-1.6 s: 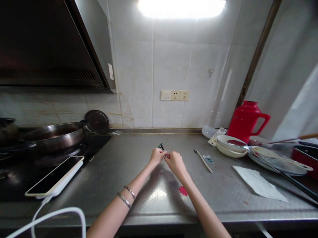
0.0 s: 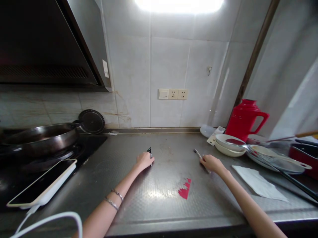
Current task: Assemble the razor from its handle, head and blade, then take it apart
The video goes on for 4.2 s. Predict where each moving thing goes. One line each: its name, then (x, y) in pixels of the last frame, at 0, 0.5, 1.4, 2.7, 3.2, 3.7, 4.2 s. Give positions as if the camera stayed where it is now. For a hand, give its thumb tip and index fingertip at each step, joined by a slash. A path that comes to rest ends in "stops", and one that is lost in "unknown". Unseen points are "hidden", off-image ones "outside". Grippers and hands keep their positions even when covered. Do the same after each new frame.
white toothbrush: (202, 160) (166, 159) (158, 161) stops
clear plastic blade case: (208, 159) (208, 159) (208, 159) (173, 152) (164, 153) stops
teal razor blade cartridge: (209, 159) (209, 159) (209, 159) (173, 153) (164, 154) stops
left hand: (153, 158)/(150, 161) (151, 157)/(149, 161) (144, 153)/(144, 157) (142, 153)/(142, 156) (142, 153)/(142, 156) (142, 153)/(142, 156) (137, 152)/(134, 148)
right hand: (201, 160)/(204, 164) (166, 158)/(168, 160) (175, 152)/(177, 153) (171, 157)/(171, 149) (161, 159)/(163, 150) (161, 158)/(162, 150) (175, 151)/(174, 149)

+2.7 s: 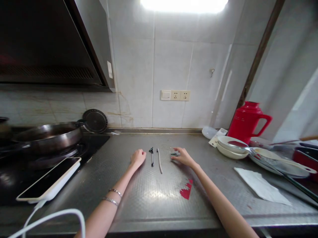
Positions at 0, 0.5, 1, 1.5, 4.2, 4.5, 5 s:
black and silver razor handle: (153, 158) (153, 158) (153, 158) (153, 158) hidden (141, 153) (144, 149)
dark razor blade cartridge: (151, 149) (151, 149) (151, 149) (151, 149) hidden (145, 150) (147, 142)
clear plastic blade case: (174, 153) (166, 153) stops
teal razor blade cartridge: (175, 153) (166, 154) stops
left hand: (144, 152)/(144, 155) (144, 153)/(144, 156) (144, 153)/(144, 156) (139, 152)/(137, 148) unknown
right hand: (172, 158)/(173, 149) (162, 159)/(164, 150) (162, 159)/(164, 151) (177, 152)/(176, 150) stops

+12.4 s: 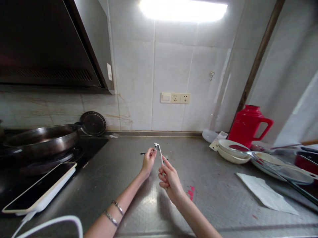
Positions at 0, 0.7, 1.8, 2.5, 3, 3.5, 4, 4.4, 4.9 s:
black and silver razor handle: (153, 151) (155, 152) (155, 152) (156, 153) (155, 158) (154, 156) (157, 159) (155, 156) (158, 158)
white toothbrush: (162, 161) (161, 163) (163, 163) (162, 164) (170, 157) (168, 149) stops
left hand: (157, 151)/(157, 151) (160, 153)/(158, 152) (159, 152)/(160, 150) (158, 151)/(161, 154) (158, 150)/(160, 153) (157, 149)/(158, 153) (159, 152)/(160, 158) stops
right hand: (162, 161)/(163, 154) (161, 163)/(163, 156) (162, 165)/(166, 157) (162, 168)/(164, 159) (170, 160)/(172, 152) (172, 154)/(168, 148) stops

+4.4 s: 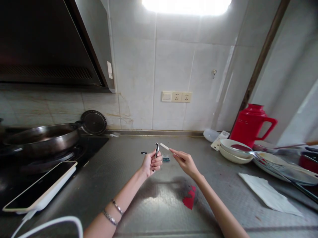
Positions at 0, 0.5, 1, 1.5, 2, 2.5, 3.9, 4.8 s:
white toothbrush: (171, 151) (171, 150) (175, 148) (171, 152) (173, 149) (161, 160) (169, 146) (169, 150)
left hand: (158, 150)/(158, 156) (159, 150)/(159, 157) (153, 147)/(156, 158) (157, 150)/(156, 163) (155, 148)/(156, 160) stops
right hand: (174, 156)/(170, 149) (174, 156)/(169, 149) (179, 151)/(174, 146) (176, 155)/(170, 150) (176, 154)/(172, 147) (161, 165)/(162, 155) (169, 147)/(167, 149) (169, 149)/(171, 155)

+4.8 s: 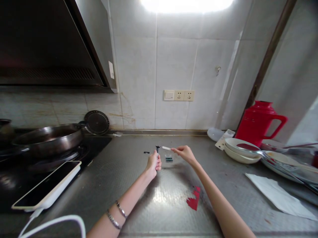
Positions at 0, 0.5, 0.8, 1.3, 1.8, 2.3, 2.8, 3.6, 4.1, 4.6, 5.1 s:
black and silver razor handle: (158, 157) (158, 157) (159, 156) (160, 157) (161, 155) (153, 148) (151, 150) (151, 151) (152, 153) stops
white toothbrush: (172, 149) (172, 148) (175, 148) (173, 149) (178, 149) (184, 149) (174, 152) (164, 168) stops
left hand: (157, 148)/(159, 158) (157, 148)/(159, 158) (160, 148)/(161, 158) (161, 150)/(162, 161) (162, 150)/(163, 161) (153, 144)/(155, 153) (151, 142)/(154, 150) (152, 144)/(154, 152) (153, 145)/(155, 153) stops
right hand: (171, 148)/(174, 154) (172, 147)/(174, 153) (174, 147)/(176, 152) (174, 148)/(180, 154) (179, 148)/(185, 155) (184, 149)/(185, 152) (174, 154)/(176, 161) (163, 164)/(165, 165) (170, 157)/(169, 157) (171, 159)/(170, 159) (170, 156)/(170, 158)

